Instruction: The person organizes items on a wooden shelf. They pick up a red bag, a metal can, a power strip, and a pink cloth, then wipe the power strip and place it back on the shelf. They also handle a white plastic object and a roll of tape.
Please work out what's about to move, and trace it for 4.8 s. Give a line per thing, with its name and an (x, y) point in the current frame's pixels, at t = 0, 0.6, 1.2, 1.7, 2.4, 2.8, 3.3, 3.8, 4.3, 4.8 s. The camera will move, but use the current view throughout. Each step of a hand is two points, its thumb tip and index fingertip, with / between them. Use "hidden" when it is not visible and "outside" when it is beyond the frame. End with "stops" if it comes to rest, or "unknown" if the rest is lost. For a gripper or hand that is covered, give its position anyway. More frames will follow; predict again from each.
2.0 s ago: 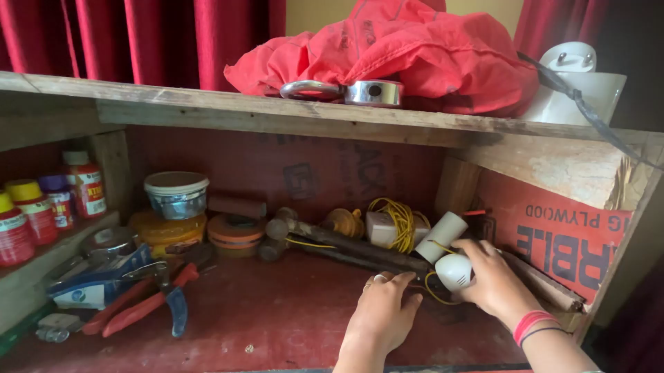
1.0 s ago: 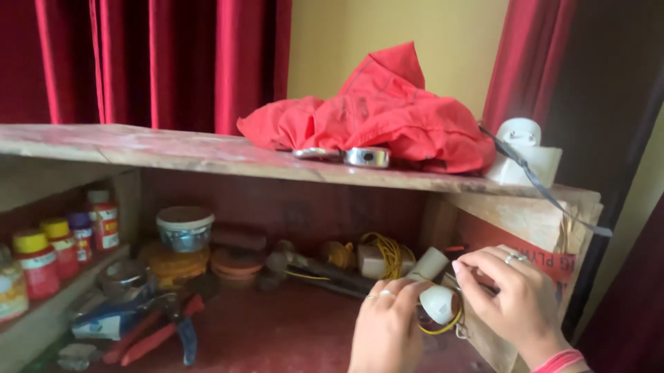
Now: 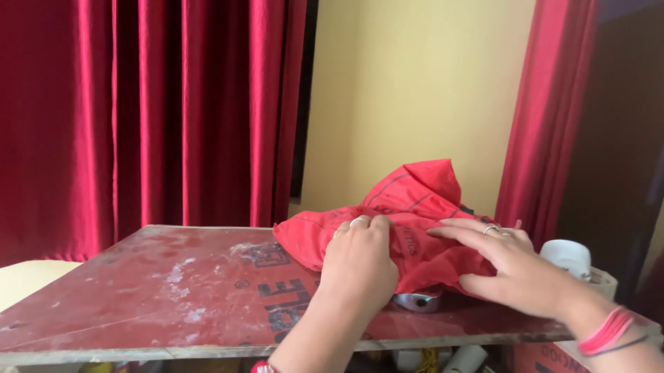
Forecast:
red cloth bag: (405, 233) (397, 224) (388, 235) (417, 230) stops
round steel padlock: (417, 300) (405, 283) (408, 297) (405, 292) outside outside outside outside outside outside
left hand: (375, 256)/(380, 232) (388, 289)/(358, 277) (370, 303)/(350, 299) (373, 299)/(352, 294) outside outside outside outside outside outside
right hand: (464, 283)/(433, 227) (447, 242)/(411, 212) (438, 264)/(438, 243) (392, 299)/(421, 261) outside outside outside outside outside outside

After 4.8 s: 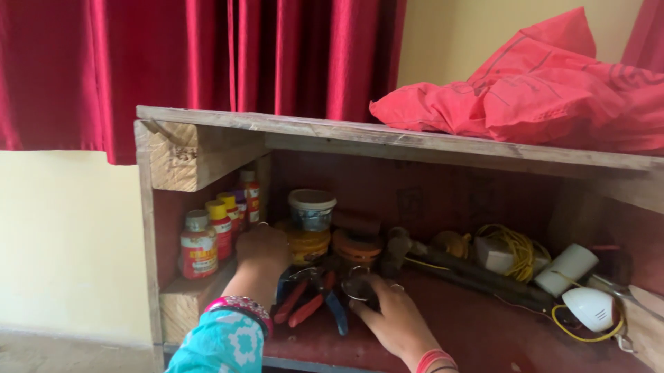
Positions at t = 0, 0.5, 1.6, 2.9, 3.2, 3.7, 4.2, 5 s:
red cloth bag: (534, 95) (534, 95) (534, 95) (528, 91) (499, 101) (493, 98) (476, 110) (459, 120)
left hand: (282, 245)/(274, 242) (286, 240)/(287, 234) (494, 229)/(513, 143) (454, 129)/(444, 123) (467, 134)/(454, 91) (458, 115)/(461, 91) (401, 79)/(405, 76) (473, 112)/(431, 59)
right hand: (354, 303)/(362, 273) (354, 304)/(367, 275) (534, 239)/(568, 180) (481, 100)/(506, 126) (511, 49)/(526, 69) (499, 71)/(518, 74) (499, 76)/(533, 84) (489, 90)/(540, 48)

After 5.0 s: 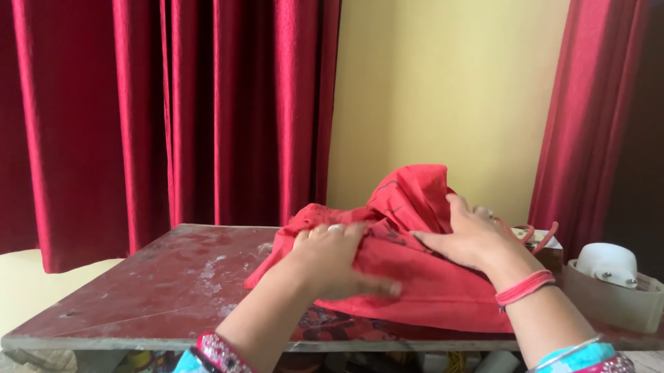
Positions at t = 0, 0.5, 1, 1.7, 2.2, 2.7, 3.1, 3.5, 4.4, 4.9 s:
red cloth bag: (394, 254) (367, 255) (313, 243) (293, 255) (273, 246) (287, 247) stops
small white tape roll: hidden hidden hidden hidden (429, 266) (441, 228) (450, 241) (441, 240) (490, 306) outside
white cylindrical capacitor with wires: hidden hidden hidden hidden (454, 269) (472, 254) (472, 241) (471, 246) (565, 350) outside
left hand: (396, 285)/(359, 214) (437, 307)/(384, 187) (381, 317)/(328, 197) (404, 276)/(397, 273) (381, 267)/(377, 258) (448, 270)/(433, 232) (446, 265)/(432, 243) (463, 275)/(450, 254) outside/(517, 355) outside
right hand: (416, 234)/(457, 191) (401, 220)/(402, 222) (370, 203)/(359, 214) (445, 270)/(421, 252) (459, 275)/(454, 249) (462, 235)/(461, 232) (463, 222)/(453, 237) (461, 248)/(454, 242) (541, 358)/(530, 312) outside

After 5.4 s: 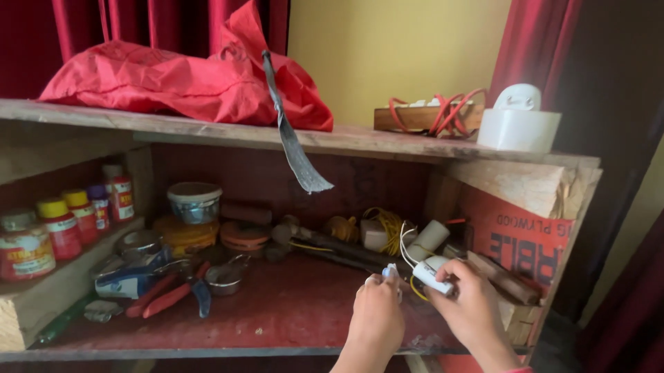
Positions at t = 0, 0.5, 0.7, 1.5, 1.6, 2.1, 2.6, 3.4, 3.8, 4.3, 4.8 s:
small white tape roll: (391, 276) (353, 272) (317, 271) (190, 272) (206, 270) (203, 269) (204, 267) (233, 258) (205, 268) (207, 250) (269, 272)
white cylindrical capacitor with wires: (433, 277) (366, 278) (327, 284) (211, 272) (217, 272) (238, 255) (222, 251) (207, 254) stops
left hand: (392, 299)/(398, 284) (364, 293)/(361, 264) (333, 301)/(326, 255) (209, 292)/(213, 254) (225, 287)/(230, 255) (222, 289)/(232, 262) (222, 287)/(231, 279) (184, 287)/(183, 269) (184, 299)/(179, 270) (209, 282)/(206, 288) (196, 292)/(199, 282)
right hand: (428, 287)/(439, 279) (379, 288)/(391, 287) (349, 289)/(361, 287) (262, 274)/(274, 270) (264, 275)/(277, 269) (267, 266)/(275, 248) (264, 249)/(272, 257) (264, 257)/(271, 259) (240, 256)/(247, 265) (235, 266)/(243, 258) (294, 270)/(301, 263)

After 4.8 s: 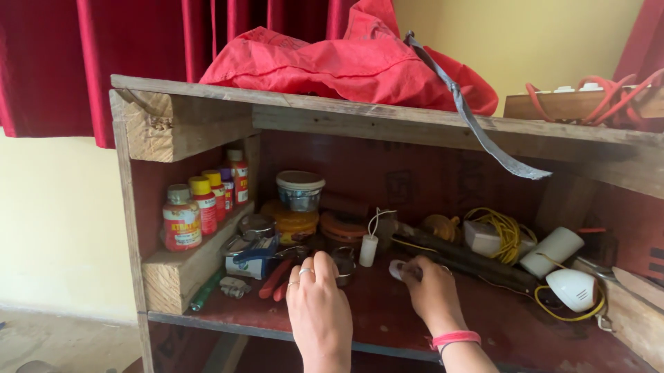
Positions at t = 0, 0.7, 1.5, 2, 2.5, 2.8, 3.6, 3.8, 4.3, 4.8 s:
round steel padlock: (343, 268) (329, 267) (340, 270) (344, 269) (349, 268) (341, 247) (261, 237) (258, 238) (243, 241) (242, 247)
round steel padlock: (256, 226) (269, 220) (279, 215) (375, 248) (381, 247) (400, 239) (374, 249) (366, 251) (257, 215) (235, 225)
left hand: (324, 283)/(329, 273) (269, 229)/(253, 213) (273, 235)/(265, 203) (356, 298)/(379, 216) (361, 291)/(329, 265) (354, 274)/(331, 235) (267, 255)/(249, 238) (261, 249)/(253, 222) (230, 262)/(233, 233) (228, 264)/(230, 250)
right hand: (401, 271)/(407, 264) (327, 286)/(334, 252) (362, 270)/(371, 245) (370, 249)/(376, 242) (389, 232)/(392, 225) (412, 231)/(416, 220) (388, 233)/(386, 225) (381, 230)/(374, 225) (271, 217)/(281, 202) (267, 224)/(262, 213)

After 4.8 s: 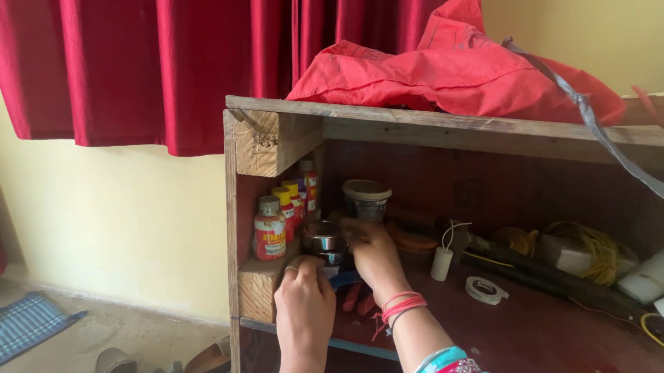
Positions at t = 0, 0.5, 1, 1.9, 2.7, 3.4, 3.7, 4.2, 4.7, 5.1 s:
small white tape roll: (485, 290) (485, 290) (485, 290) (436, 275) (465, 283) (520, 299) (520, 299) (520, 299) hidden hidden
white cylindrical capacitor with wires: (441, 263) (441, 263) (421, 257) (409, 255) (409, 255) (409, 255) (409, 255) (409, 255) (409, 255) hidden
wooden power strip with red cord: (643, 110) (643, 110) (643, 110) (643, 110) (643, 110) (643, 110) (643, 110) (643, 110) outside (634, 132)
left hand: (318, 274)/(318, 260) (309, 277)/(309, 247) (384, 301)/(384, 278) (393, 303)/(373, 257) (474, 322)/(477, 277) outside outside outside outside outside/(617, 93)
right hand: (351, 235)/(342, 224) (449, 261)/(454, 236) (418, 263)/(428, 253) (454, 278)/(441, 272) (555, 285)/(534, 271) outside outside outside outside (663, 115)/outside

